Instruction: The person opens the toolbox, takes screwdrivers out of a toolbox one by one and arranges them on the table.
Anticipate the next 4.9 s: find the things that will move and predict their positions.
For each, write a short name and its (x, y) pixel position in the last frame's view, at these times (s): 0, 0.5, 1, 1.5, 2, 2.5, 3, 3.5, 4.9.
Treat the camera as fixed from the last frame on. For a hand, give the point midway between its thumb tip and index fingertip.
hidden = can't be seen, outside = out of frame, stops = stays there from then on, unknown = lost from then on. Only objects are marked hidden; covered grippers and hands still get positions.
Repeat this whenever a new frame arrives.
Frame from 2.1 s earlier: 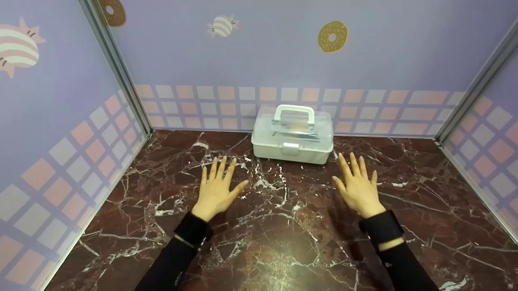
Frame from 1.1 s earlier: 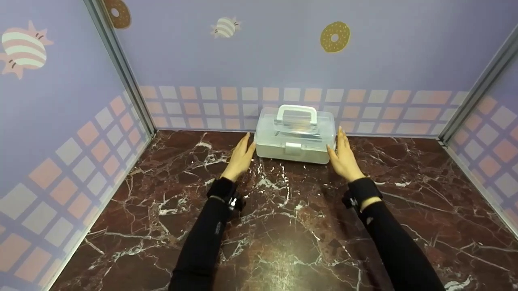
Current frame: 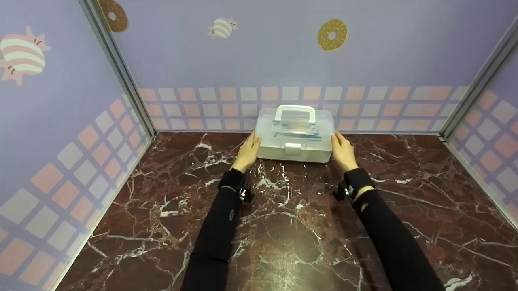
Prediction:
white plastic toolbox with clear lid: (294, 137) (294, 143) (293, 150) (291, 156) (287, 165) (286, 169) (284, 169) (279, 174) (258, 179)
left hand: (254, 131) (253, 136) (254, 143) (251, 154) (252, 175) (246, 162) (247, 151) (242, 160) (237, 193)
right hand: (332, 129) (332, 133) (331, 139) (330, 143) (327, 145) (325, 146) (326, 145) (322, 148) (278, 157)

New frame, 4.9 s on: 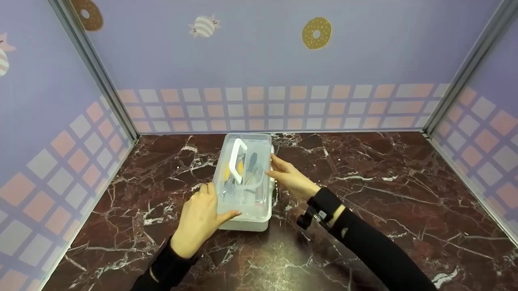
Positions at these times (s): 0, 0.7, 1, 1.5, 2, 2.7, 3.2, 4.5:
left hand: (223, 198) (222, 190) (219, 188) stops
right hand: (265, 159) (260, 158) (261, 159) (261, 169) (262, 174) (263, 174) (262, 174) (269, 173)

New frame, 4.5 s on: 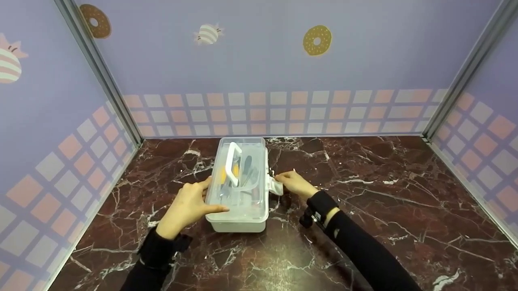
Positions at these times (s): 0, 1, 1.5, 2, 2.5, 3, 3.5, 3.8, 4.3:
left hand: (222, 189) (218, 177) (230, 157) (231, 157) (226, 156) (210, 151) (202, 150) (201, 149) (183, 153)

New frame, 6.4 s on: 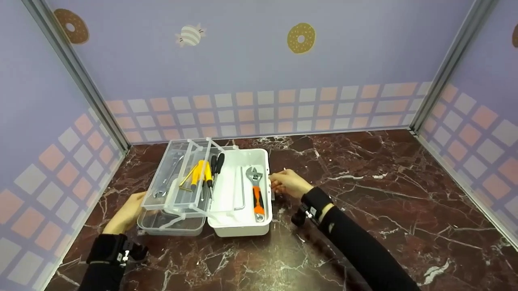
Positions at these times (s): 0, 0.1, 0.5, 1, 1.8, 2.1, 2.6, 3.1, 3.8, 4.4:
right hand: (266, 177) (266, 177) (267, 177) (267, 177) (266, 178) (266, 177) (266, 177) (268, 172) (223, 162) (216, 164)

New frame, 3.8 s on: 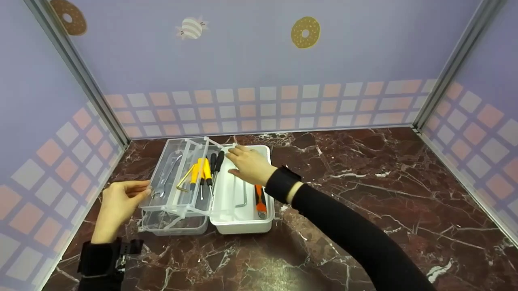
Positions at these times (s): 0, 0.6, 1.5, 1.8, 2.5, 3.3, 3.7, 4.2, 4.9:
black-handled screwdriver: (219, 166) (218, 167) (223, 172) (224, 170) (224, 165) (237, 155) (248, 147) (267, 142) (289, 160)
right hand: (225, 159) (217, 161) (219, 166) (218, 167) (218, 160) (240, 148) (247, 146) (262, 141) (285, 158)

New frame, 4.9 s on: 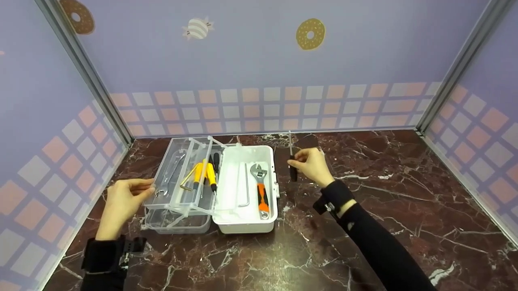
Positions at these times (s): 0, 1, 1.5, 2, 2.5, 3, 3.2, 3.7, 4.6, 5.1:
black-handled screwdriver: (292, 161) (308, 183) (310, 186) stops
right hand: (288, 158) (305, 181) (307, 184) (309, 183) (310, 184) (312, 185) (313, 184) (311, 174) (262, 164) (227, 171)

